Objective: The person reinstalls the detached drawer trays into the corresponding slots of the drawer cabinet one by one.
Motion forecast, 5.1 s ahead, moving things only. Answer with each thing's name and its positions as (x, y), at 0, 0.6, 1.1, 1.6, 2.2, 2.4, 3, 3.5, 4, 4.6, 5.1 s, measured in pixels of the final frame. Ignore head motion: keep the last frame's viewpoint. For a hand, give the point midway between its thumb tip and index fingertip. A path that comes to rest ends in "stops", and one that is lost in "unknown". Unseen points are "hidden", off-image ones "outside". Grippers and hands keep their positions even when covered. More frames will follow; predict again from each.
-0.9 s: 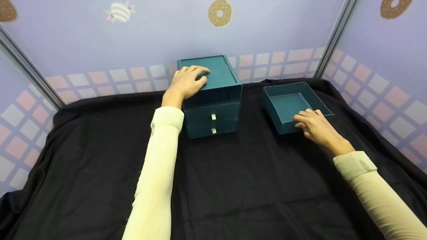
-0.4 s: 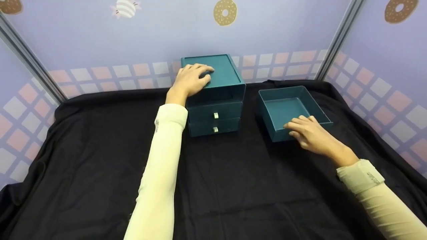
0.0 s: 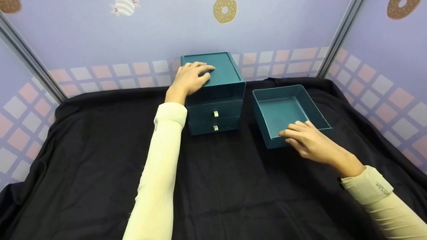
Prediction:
teal plastic drawer tray: (288, 116) (280, 123) (264, 126) (244, 127) (230, 123) (229, 123) (226, 116) (222, 112) (221, 109) (218, 104) (219, 101)
right hand: (280, 136) (274, 147) (261, 152) (239, 152) (227, 149) (225, 147) (215, 138) (208, 133) (204, 125) (201, 115) (200, 109)

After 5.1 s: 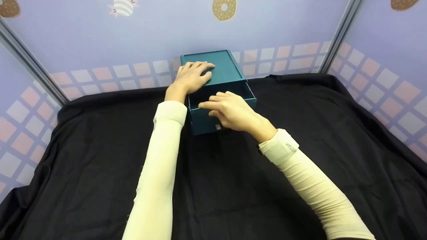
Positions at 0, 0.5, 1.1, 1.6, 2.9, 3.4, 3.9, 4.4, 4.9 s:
right hand: (202, 108) (201, 104) (207, 104) (212, 105) (212, 106) (212, 106) (210, 112) unknown

